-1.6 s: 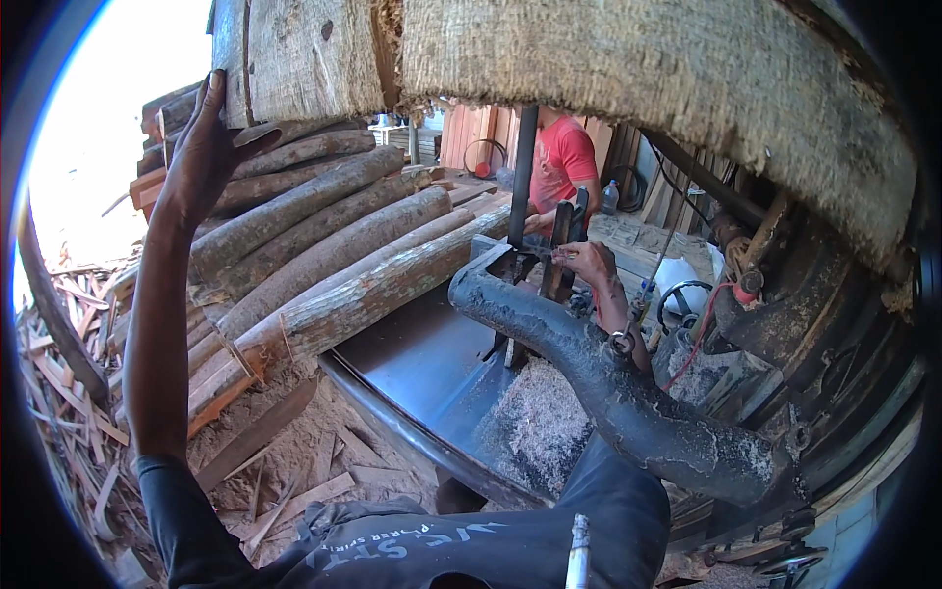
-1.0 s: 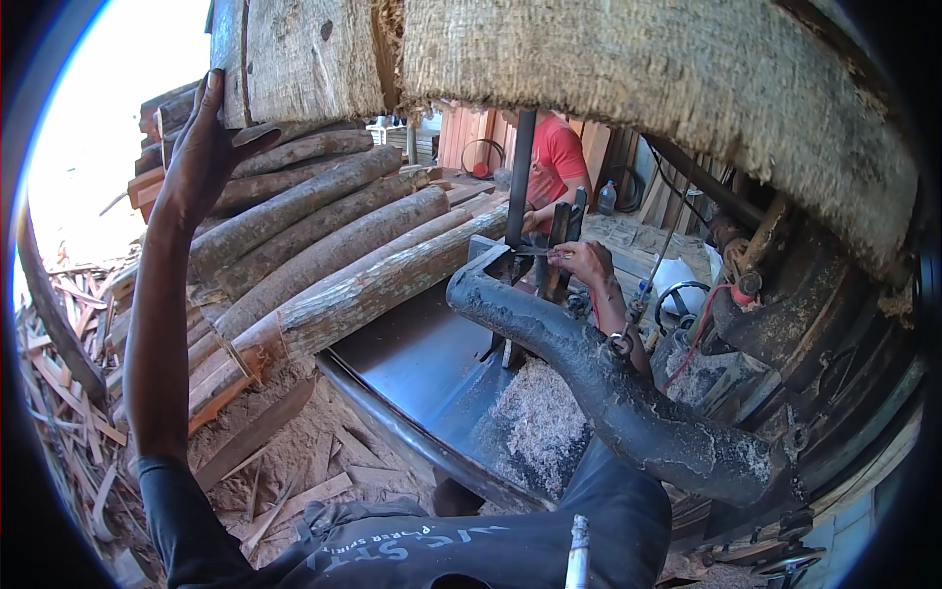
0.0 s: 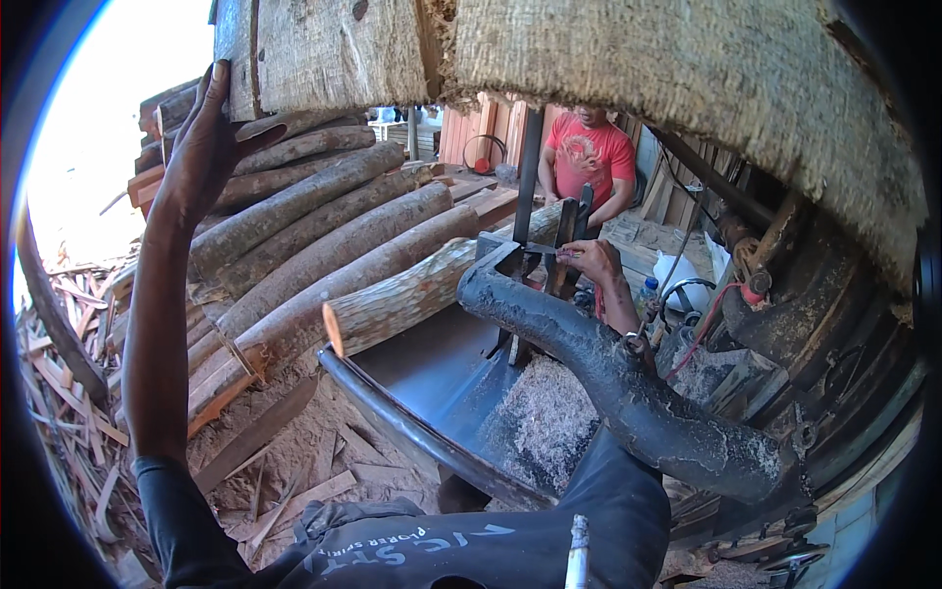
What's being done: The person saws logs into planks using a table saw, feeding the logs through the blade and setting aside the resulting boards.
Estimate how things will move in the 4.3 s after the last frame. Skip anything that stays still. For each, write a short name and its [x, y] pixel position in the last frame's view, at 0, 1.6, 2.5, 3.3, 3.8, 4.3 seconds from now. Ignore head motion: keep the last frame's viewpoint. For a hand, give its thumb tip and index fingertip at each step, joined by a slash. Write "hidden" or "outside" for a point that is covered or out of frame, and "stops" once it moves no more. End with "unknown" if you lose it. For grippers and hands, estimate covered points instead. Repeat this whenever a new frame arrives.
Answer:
log with pale mottled bark: [434, 280] [434, 280] [434, 280] [344, 379] [262, 467] [208, 530]
small thin stick: [542, 249] [514, 540] stops
left hand: [218, 72]/[238, 67] [241, 548]/[241, 546] [312, 440]/[323, 455] [302, 458]/[319, 477] [247, 511]/[265, 530] [200, 551]/[225, 585]
right hand: [562, 260]/[568, 250] outside [379, 525]/[375, 528] [363, 515]/[353, 502] [291, 579]/[287, 561] outside

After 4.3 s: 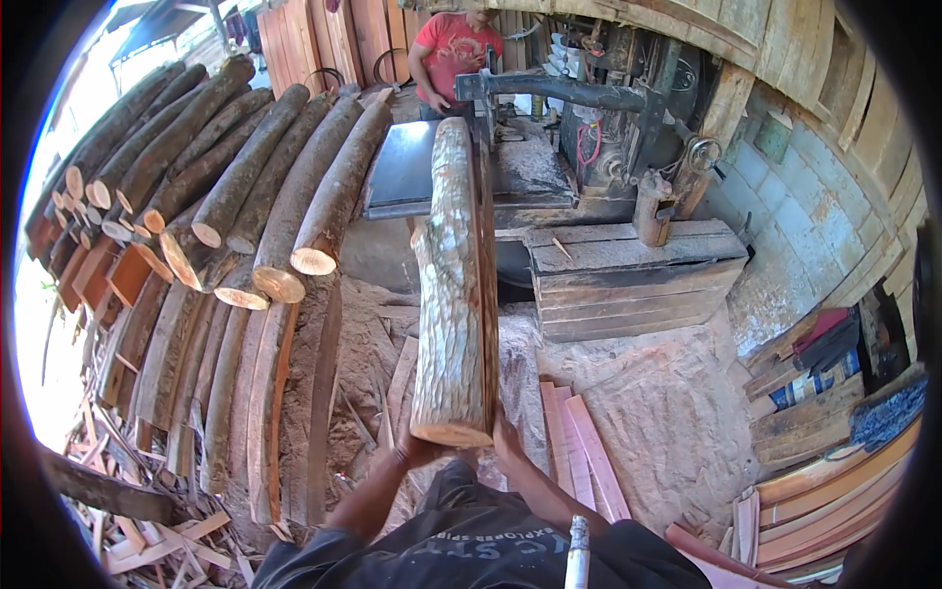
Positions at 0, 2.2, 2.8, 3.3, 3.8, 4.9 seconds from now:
log with pale mottled bark: [453, 272] [456, 99] [456, 99] [456, 99] [456, 99] [452, 128]
left hand: [417, 407]/[457, 416] [494, 414]/[485, 405] [416, 444]/[412, 454] [432, 286]/[430, 302] [425, 197]/[435, 222] [437, 270]/[451, 270]
right hand: [505, 402]/[490, 410] [557, 504]/[554, 504] [534, 388]/[537, 393] [511, 296]/[515, 301] [489, 167]/[492, 184] [492, 240]/[490, 260]

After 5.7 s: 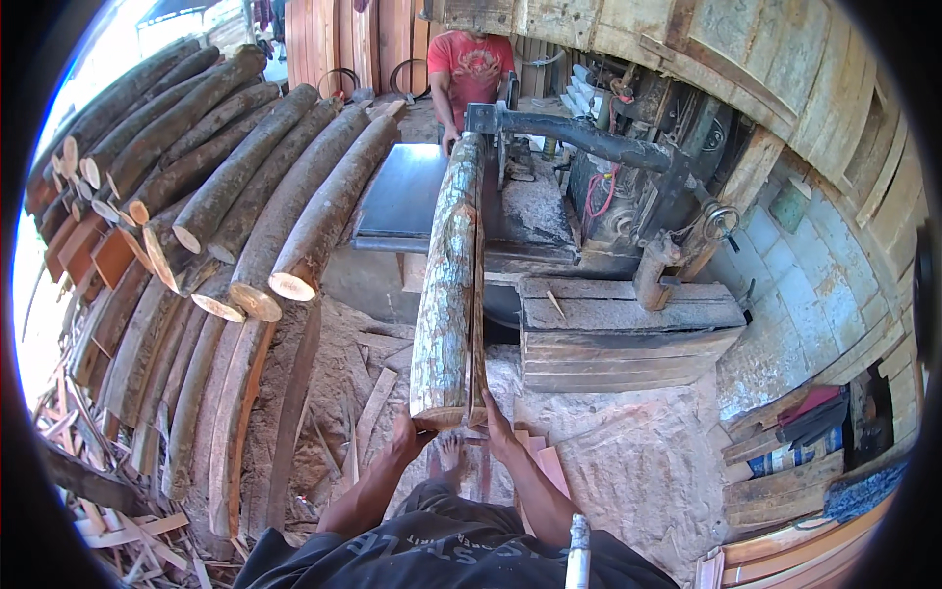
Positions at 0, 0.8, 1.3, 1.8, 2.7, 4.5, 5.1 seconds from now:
log with pale mottled bark: [449, 272] [441, 392] [443, 304] [444, 202] hidden [483, 190] [484, 222]
bark slab with a knot: [478, 287] [482, 394] [543, 377] [522, 397] outside hidden hidden
long bark-backed slab: hidden hidden hidden hidden hidden [467, 203] [465, 226]
left hand: [409, 406]/[430, 406] [409, 511]/[438, 513] [412, 445]/[444, 454] [384, 256]/[409, 272] [530, 562]/[540, 556] [453, 253]/[458, 272] [449, 284]/[468, 295]
right hand: [486, 395]/[481, 394] [507, 510]/[481, 513] [616, 528]/[596, 546] [615, 562]/[594, 586] outside [514, 245]/[510, 262] [510, 291]/[501, 304]

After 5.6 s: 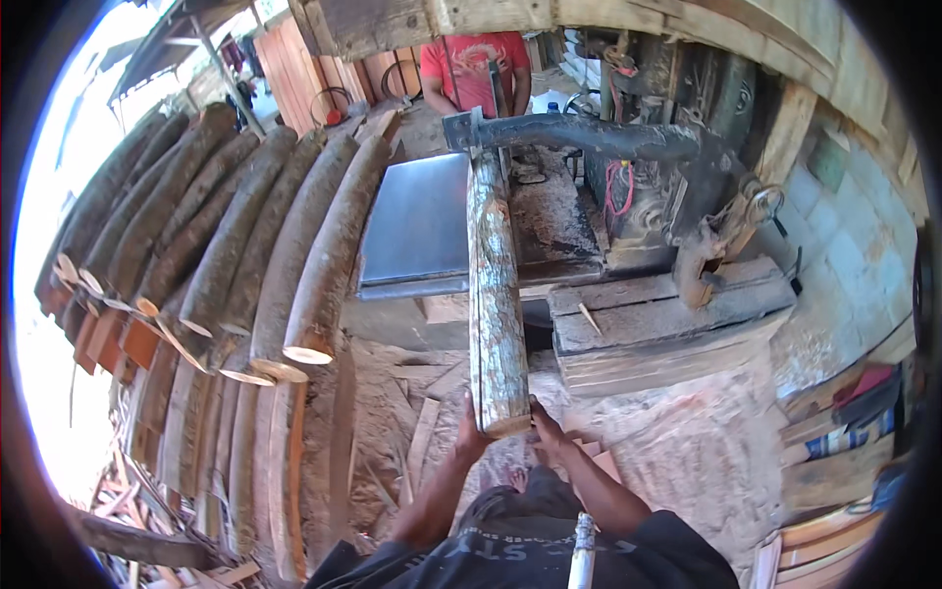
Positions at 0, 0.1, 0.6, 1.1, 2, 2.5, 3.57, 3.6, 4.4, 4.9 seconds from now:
log with pale mottled bark: [496, 280] [492, 290] [501, 349] [466, 478] [421, 148] stops
long bark-backed slab: [474, 287] [471, 298] [455, 372] [437, 459] [382, 377] [297, 437] [357, 302] [359, 297] [369, 255] [369, 255]
left hand: [467, 400]/[492, 394] [468, 413]/[494, 407] [478, 497]/[502, 491] outside [369, 518]/[414, 517] outside [340, 447]/[347, 432] [340, 430]/[348, 416] [419, 468]/[419, 474] [424, 387]/[429, 396]
right hand: [533, 402]/[527, 403] [534, 417]/[529, 414] [550, 507]/[537, 498] outside [482, 352]/[475, 358] [316, 482]/[312, 475] [437, 355]/[423, 337] [457, 375]/[445, 358] [527, 477]/[536, 473] [512, 378]/[516, 375]

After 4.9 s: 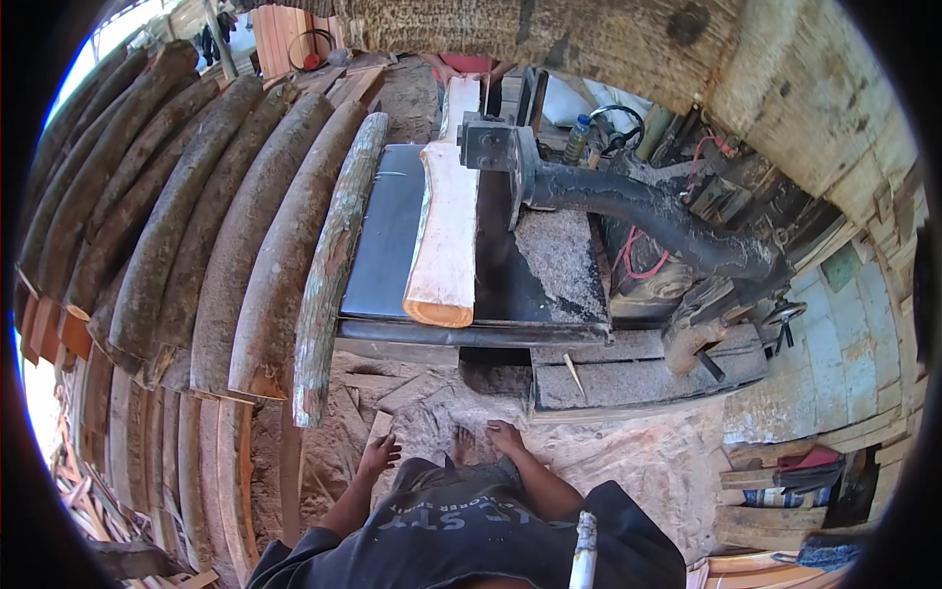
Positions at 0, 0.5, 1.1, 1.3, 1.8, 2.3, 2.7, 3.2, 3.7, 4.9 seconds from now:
log with pale mottled bark: [447, 214] [447, 247] [442, 334] [437, 391] [438, 550] outside outside [450, 300] hidden [479, 217]
thin pale board: hidden hidden hidden hidden hidden hidden [496, 442] [497, 434] outside hidden
left hand: [392, 435]/[394, 438] [381, 339]/[401, 349] [385, 422]/[408, 422] [383, 451]/[407, 449] [380, 524]/[402, 517] [380, 573]/[398, 563] [357, 539]/[381, 531] [372, 348]/[379, 348] [425, 542]/[418, 540] [403, 506]/[403, 507]
right hand: [486, 429]/[489, 422] [485, 341]/[484, 342] [463, 435]/[470, 419] [464, 470]/[471, 449] [458, 546]/[466, 521] outside/[462, 575] [440, 571]/[452, 551] [511, 548]/[530, 535] outside [534, 482]/[533, 474]

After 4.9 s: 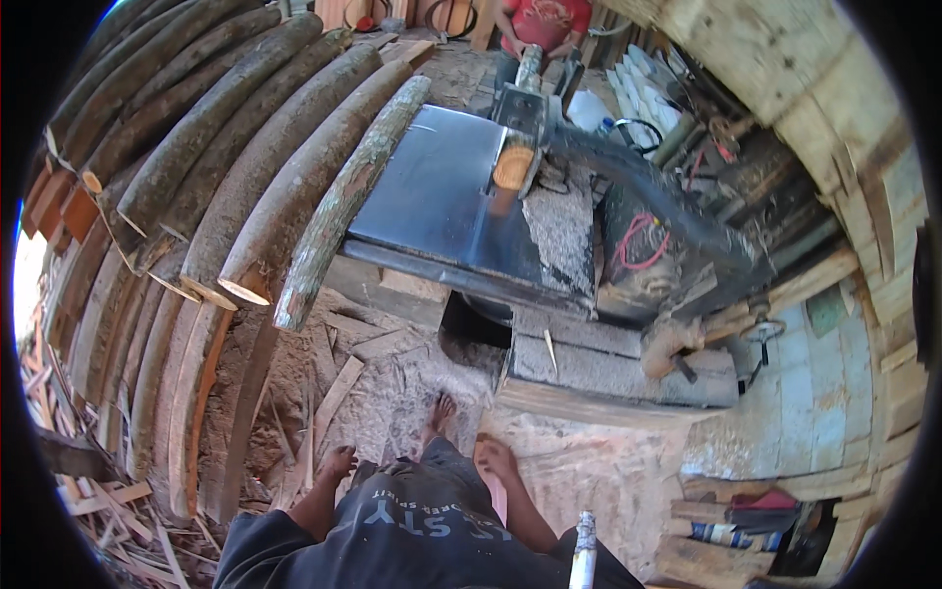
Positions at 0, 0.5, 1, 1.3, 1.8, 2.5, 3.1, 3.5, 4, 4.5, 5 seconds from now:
log with pale mottled bark: [518, 121] [518, 121] [518, 121] [526, 203] [515, 286] [496, 430] [440, 578] outside outside [349, 402] [235, 362]
left hand: [354, 446]/[353, 449] [388, 366]/[387, 370] [409, 351]/[408, 357] [439, 309]/[443, 307] [430, 361]/[449, 370] [421, 429]/[442, 434] [422, 503]/[437, 489] [411, 554]/[423, 530] outside [341, 389]/[374, 392] [321, 467]/[316, 460]
right hand: [489, 447]/[489, 440] [665, 186]/[676, 176] [611, 218]/[630, 202] [508, 308]/[506, 311] [496, 377]/[487, 366] [484, 453]/[477, 434] [482, 512]/[467, 495] [471, 560]/[458, 536] outside [416, 415]/[425, 400] outside

